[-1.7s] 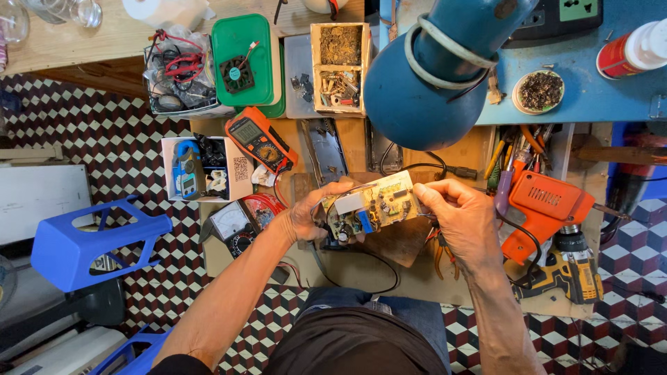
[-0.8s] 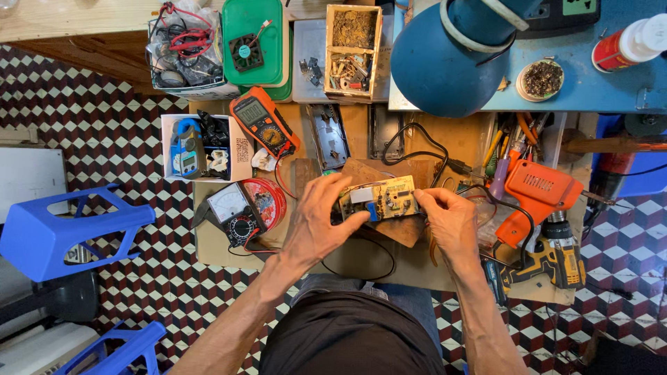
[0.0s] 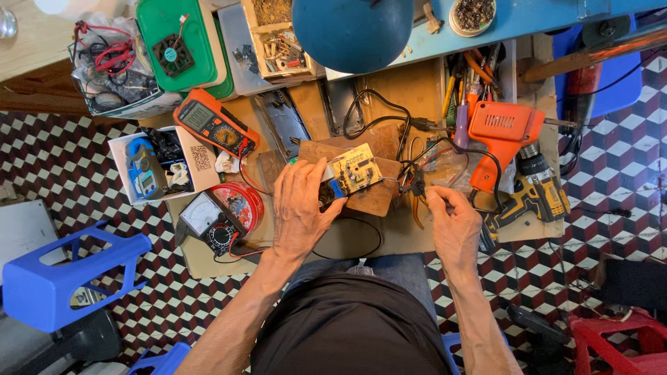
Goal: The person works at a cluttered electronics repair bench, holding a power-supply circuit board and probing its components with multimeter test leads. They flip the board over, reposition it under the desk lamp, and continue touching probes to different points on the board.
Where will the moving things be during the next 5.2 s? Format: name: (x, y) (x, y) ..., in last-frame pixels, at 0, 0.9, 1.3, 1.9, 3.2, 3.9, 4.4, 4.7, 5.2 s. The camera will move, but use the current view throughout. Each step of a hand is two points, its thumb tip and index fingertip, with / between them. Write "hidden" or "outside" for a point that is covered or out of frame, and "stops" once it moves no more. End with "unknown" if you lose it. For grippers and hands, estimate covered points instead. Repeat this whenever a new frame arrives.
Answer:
yellow power-supply circuit board: (349, 173) (366, 150) (337, 149) (337, 149) (338, 168) (330, 167) stops
black power cord with plug: (474, 152) (474, 152) (465, 145) (449, 125) (446, 144) (442, 144) (430, 168) (473, 126) (512, 20)
left hand: (341, 199)/(322, 159) (356, 182)/(332, 141) (292, 218)/(300, 212) (311, 219)/(301, 209) (319, 178)/(304, 160) (293, 174)/(280, 152) (309, 189)/(295, 164) (312, 195)/(301, 161) (321, 197)/(306, 162)
right hand: (431, 193)/(429, 190) (470, 220)/(465, 218) (473, 152)/(464, 148) (443, 71)/(437, 68) (498, 125)/(493, 129) (395, 187)/(407, 181) (382, 191)/(391, 201) (430, 208)/(442, 202) outside

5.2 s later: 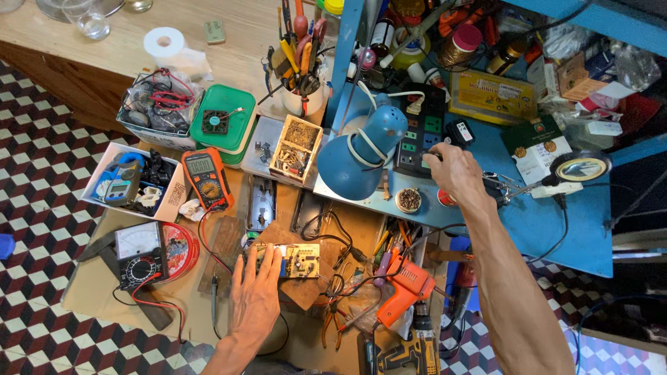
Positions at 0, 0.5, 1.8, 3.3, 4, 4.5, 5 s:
black multimeter test probe: (215, 298) (215, 298) (215, 298) (238, 324) (281, 313) (279, 325) (280, 276)
red multimeter test probe: hidden hidden (335, 308) (357, 315) (386, 306) (362, 285) (350, 287)
left hand: (269, 285)/(275, 250) (271, 288)/(276, 250) (229, 320)/(225, 306) (229, 349)/(235, 312) (286, 325)/(283, 306) (294, 311)/(290, 296) (284, 277)/(284, 266)
right hand: (426, 154)/(430, 153) (417, 137)/(422, 138) (402, 233)/(406, 224) (345, 297)/(348, 314) (383, 306)/(380, 300) (357, 282)/(355, 274) (339, 282)/(336, 273)

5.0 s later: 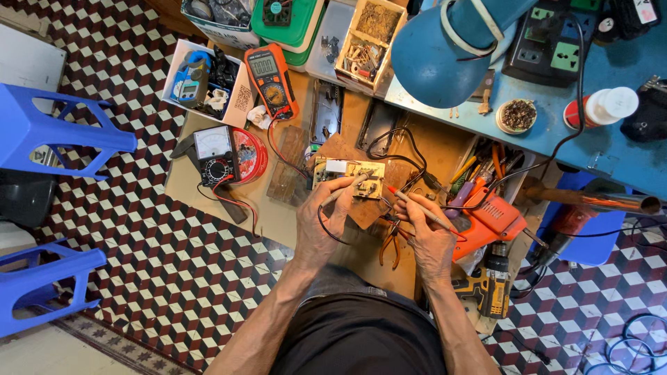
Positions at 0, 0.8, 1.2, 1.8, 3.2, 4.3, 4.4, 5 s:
black multimeter test probe: (344, 190) (348, 195) (351, 188) (355, 185) (353, 179) stops
left hand: (349, 191)/(349, 179) (355, 196)/(356, 185) (364, 187)/(362, 178) (367, 185)/(366, 177) (364, 179)/(361, 172) (362, 174)/(359, 166) (361, 174)/(358, 165) (360, 178)/(359, 173)

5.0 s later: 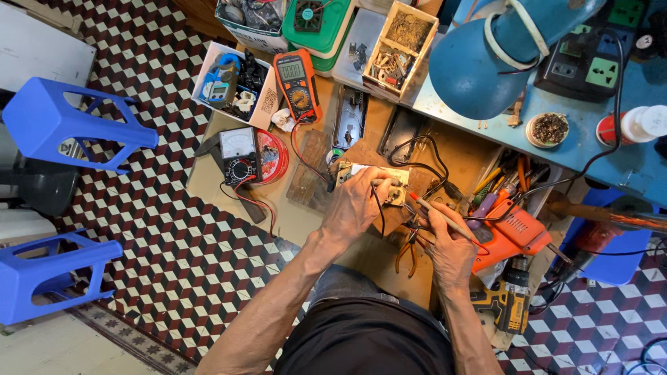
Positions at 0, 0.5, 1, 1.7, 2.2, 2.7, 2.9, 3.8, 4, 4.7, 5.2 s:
black multimeter test probe: (379, 182) (378, 183) (378, 182) (375, 180) (379, 188) (380, 196) (382, 201) (383, 211) (384, 213) (388, 217) (377, 215)
red multimeter test probe: (442, 217) (443, 218) (443, 218) (438, 213) (456, 200) (448, 189) (450, 189) (449, 189) (449, 189) (450, 190) (446, 185)
left hand: (386, 182)/(385, 176) (386, 183)/(383, 179) (386, 181)/(384, 179) (384, 182)/(379, 174) (389, 189)/(386, 182) (390, 196)/(387, 189) (391, 201)/(390, 192) (393, 211)/(392, 199) (394, 211)/(394, 200) (397, 217)/(397, 200) (389, 212)/(391, 196)
right hand: (435, 212)/(433, 203) (435, 213)/(433, 203) (434, 212)/(431, 202) (428, 209)/(427, 200) (449, 193)/(445, 188) (445, 183)/(438, 184) (445, 182)/(438, 184) (446, 183)/(439, 185) (446, 183)/(438, 184) (445, 183)/(439, 184) (442, 178)/(435, 179)

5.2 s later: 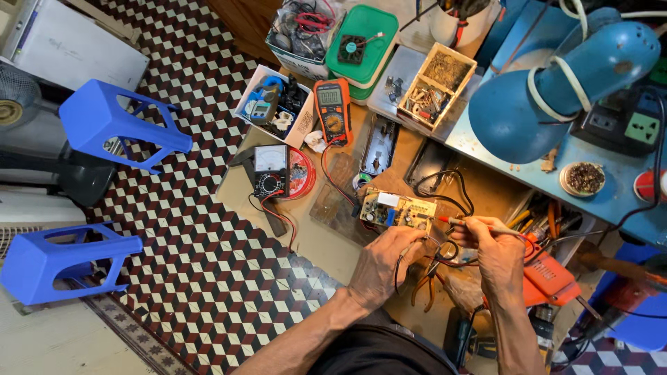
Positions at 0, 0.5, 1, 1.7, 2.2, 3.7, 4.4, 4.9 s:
black multimeter test probe: (406, 250) (404, 252) (398, 283) (352, 264) (328, 254) stops
red multimeter test probe: (477, 226) (478, 223) (506, 246) hidden hidden hidden hidden hidden
black power cord with plug: (622, 221) (622, 221) (622, 221) (622, 221) (622, 221) (642, 231) (627, 227) (660, 194)
left hand: (418, 248)/(422, 232) (415, 249)/(421, 232) (407, 279)/(414, 263) (365, 245)/(369, 245) (447, 244)/(495, 253) (580, 198)/(600, 168) (593, 166)/(617, 119) (582, 169)/(615, 109)
right hand: (473, 219)/(465, 219) (474, 218)/(465, 216) (504, 242)/(492, 241) (447, 284)/(440, 293) (453, 300)/(481, 259) (663, 107)/outside (616, 100)/(616, 91) (653, 79)/(666, 63)

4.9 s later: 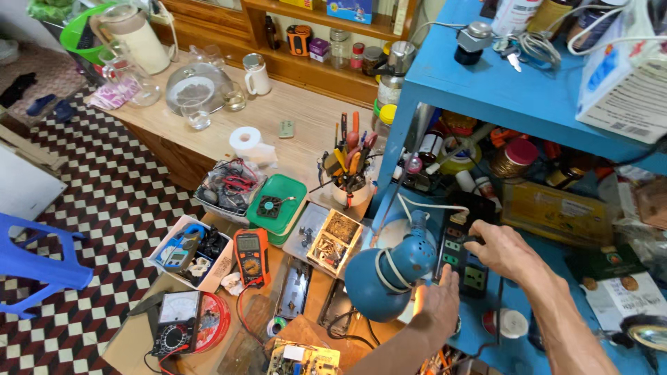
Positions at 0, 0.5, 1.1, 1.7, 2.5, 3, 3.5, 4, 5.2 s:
yellow power-supply circuit board: (304, 361) (304, 361) (304, 361) (304, 361) (304, 361) (304, 361) (304, 361) outside (329, 371)
black power cord with plug: (496, 328) (466, 372) outside outside outside outside outside outside (382, 365)
left hand: (444, 309)/(453, 264) (446, 368)/(455, 346) (262, 371)/(310, 372) unknown
right hand: (465, 246)/(471, 235) outside/(504, 341) outside/(297, 366) outside/(327, 369) (308, 273)/(324, 250) outside outside outside outside

